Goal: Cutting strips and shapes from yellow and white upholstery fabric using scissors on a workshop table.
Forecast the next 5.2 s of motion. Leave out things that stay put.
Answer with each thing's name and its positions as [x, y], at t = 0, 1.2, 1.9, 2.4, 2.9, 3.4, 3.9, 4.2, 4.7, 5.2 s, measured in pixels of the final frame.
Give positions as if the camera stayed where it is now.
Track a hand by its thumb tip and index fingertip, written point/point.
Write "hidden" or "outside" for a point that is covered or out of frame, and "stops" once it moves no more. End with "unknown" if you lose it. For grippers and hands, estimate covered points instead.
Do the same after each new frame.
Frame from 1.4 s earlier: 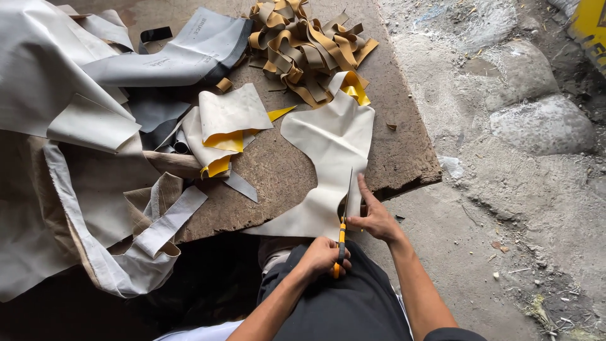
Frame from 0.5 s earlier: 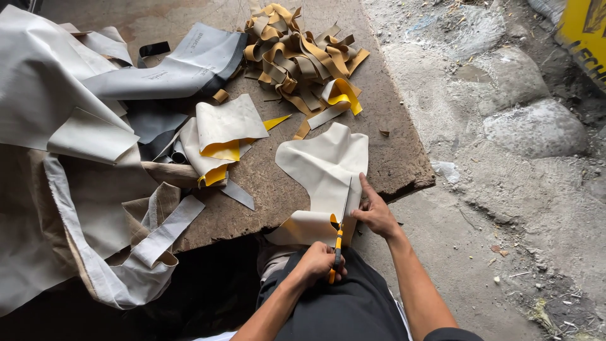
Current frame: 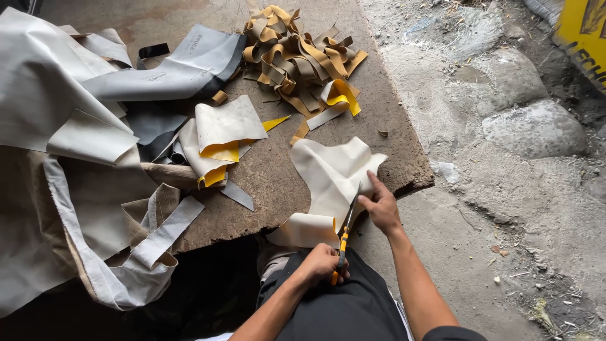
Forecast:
orange and black scissors: [344, 239] [345, 237] [348, 232] [347, 242] [341, 225] [335, 235] [334, 231] [336, 236] stops
yellow fabric piece with white backing: [333, 185] [329, 197] [321, 198] [337, 180] [337, 111] [345, 149] [337, 159] [340, 163] [336, 171] [332, 174]
left hand: [347, 264]/[346, 270] [350, 262]/[347, 253] [359, 262]/[347, 266] [345, 267]/[345, 268] [347, 258]/[347, 244] [341, 260]/[340, 265] [342, 256]/[340, 260] [340, 262]/[334, 265] [342, 266]/[338, 270] [344, 261]/[342, 266]
right hand: [360, 197]/[370, 171] [357, 212]/[368, 172] [347, 200]/[358, 189] [373, 153]/[371, 154] [360, 141]/[358, 128] [361, 171]/[360, 171] [346, 197]/[353, 165] [350, 203]/[361, 167] [352, 191]/[356, 174] [347, 207]/[355, 169]

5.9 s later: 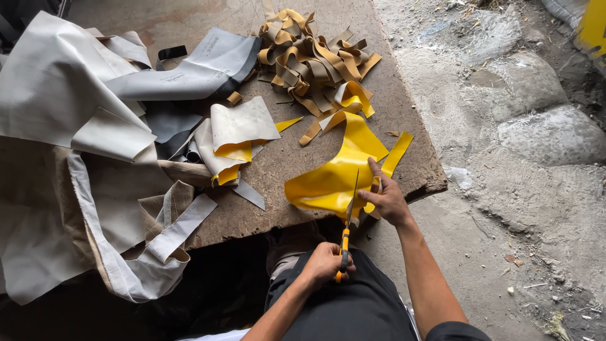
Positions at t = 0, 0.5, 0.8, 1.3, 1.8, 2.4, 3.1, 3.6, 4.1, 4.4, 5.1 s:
orange and black scissors: [346, 234] [341, 230] [345, 235] [344, 233] [347, 235] [342, 229] [336, 226] [335, 233] [326, 227] [329, 229] [335, 230]
yellow fabric piece with white backing: [341, 177] [339, 187] [339, 190] [339, 191] [337, 195] [328, 197] [314, 203] [314, 203] [314, 203] [314, 202] [328, 55]
yellow strip with white backing: [395, 156] [395, 156] [395, 156] [395, 156] [395, 156] [395, 156] [395, 156] [355, 60] [281, 66] stops
yellow strip with white backing: hidden hidden hidden hidden hidden hidden [353, 210] [382, 67] [307, 71] stops
left hand: [353, 260]/[350, 261] [347, 255]/[345, 257] [348, 264]/[346, 267] [349, 259]/[348, 263] [354, 261]/[351, 265] [353, 250]/[353, 252] [345, 250]/[343, 253] [339, 260]/[340, 262] [336, 250]/[337, 250] [340, 254]/[339, 253] [343, 266]/[348, 250]
right hand: [360, 193]/[370, 159] [351, 216]/[360, 173] [359, 190]/[366, 165] [351, 209]/[363, 171] [356, 194]/[360, 171] [348, 216]/[352, 182] [349, 235]/[346, 197] [384, 15]/[379, 2] [329, 186]/[338, 179] [331, 195]/[333, 187] [349, 49]/[353, 51]

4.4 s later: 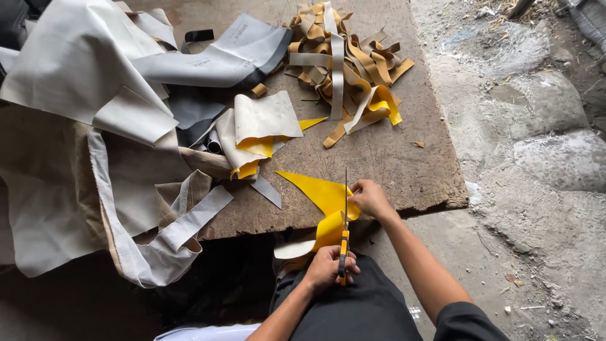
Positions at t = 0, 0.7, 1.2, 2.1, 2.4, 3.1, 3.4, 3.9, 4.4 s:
orange and black scissors: [345, 234] [354, 237] [352, 237] [363, 240] [361, 240] stops
yellow fabric piece with white backing: [329, 204] [384, 61] [379, 135] [381, 150] [379, 152] [374, 167] [374, 171] [366, 177] [361, 183]
left hand: [354, 261]/[353, 259] [359, 274]/[364, 258] [360, 261]/[361, 264] [370, 268]/[364, 273] [368, 269]/[363, 274] [369, 270]/[363, 274] [363, 268]/[360, 276] [364, 268]/[361, 273] [362, 265]/[359, 268]
right hand: [349, 199]/[351, 191] [412, 58]/[414, 60] [371, 197]/[373, 182] [372, 210]/[385, 181] [370, 212]/[383, 181] [371, 212]/[385, 177] [374, 214]/[391, 176] [373, 216]/[383, 180] [373, 216]/[383, 177]

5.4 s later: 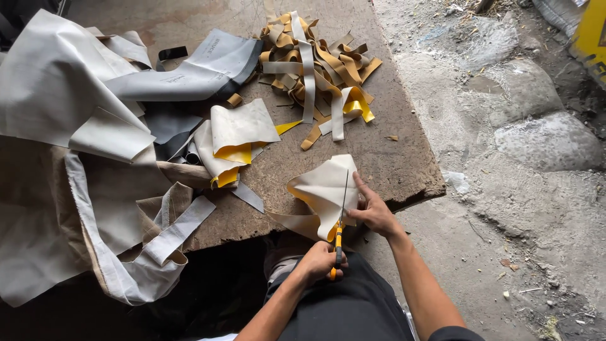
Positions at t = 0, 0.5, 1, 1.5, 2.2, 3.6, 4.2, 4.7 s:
yellow fabric piece with white backing: [327, 192] [330, 199] [323, 207] [322, 210] [338, 196] [351, 147] [350, 154] [350, 158]
right hand: [345, 212]/[355, 171] [346, 214]/[354, 173] [347, 227]/[351, 185] [353, 211]/[357, 183] [361, 168]/[361, 169] [343, 198]/[349, 167] [342, 208]/[354, 172] [347, 193]/[350, 178]

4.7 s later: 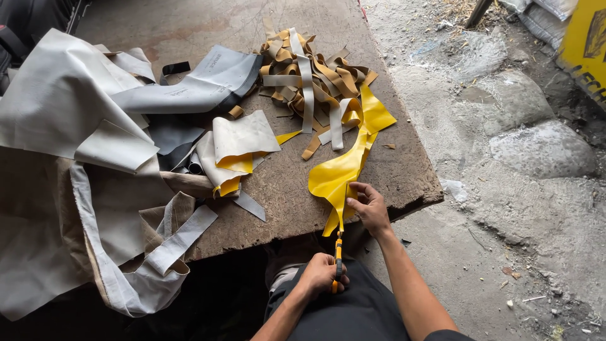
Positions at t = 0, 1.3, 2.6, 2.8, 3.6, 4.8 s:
orange and black scissors: [339, 244] [334, 244] [300, 214] [296, 212] [331, 248] [335, 244]
yellow fabric piece with white backing: [348, 166] [352, 183] [359, 171] [354, 175] [334, 186] [343, 178]
long yellow fabric strip: hidden [361, 159] [353, 174] [354, 172] [352, 178] [355, 172]
rounded yellow fabric offcut: hidden [324, 206] [298, 199] stops
left hand: [346, 269]/[343, 272] [339, 269]/[337, 271] [308, 229]/[313, 232] [308, 225]/[310, 228] [346, 272]/[338, 273] [345, 271]/[342, 265]
right hand: [347, 200]/[349, 186] [344, 214]/[356, 181] [347, 196]/[348, 187] [348, 212]/[352, 184] [346, 212]/[347, 182] [344, 201]/[355, 165]

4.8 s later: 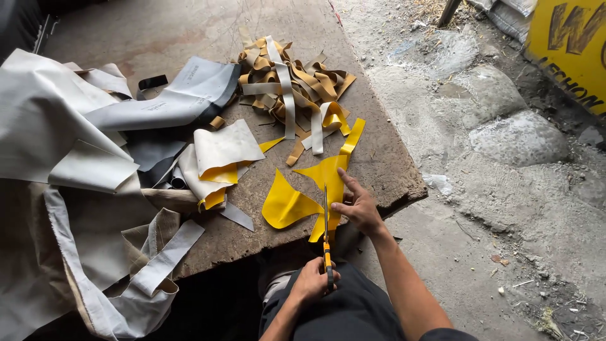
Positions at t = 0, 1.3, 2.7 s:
orange and black scissors: [327, 248] [322, 242] [224, 206]
yellow fabric piece with white backing: [329, 182] [316, 209] [432, 199]
left hand: [338, 275]/[335, 268] [334, 270]/[331, 266] [236, 233]/[229, 231]
right hand: [332, 205]/[340, 168] [328, 242]/[325, 195] [444, 204]/[444, 204]

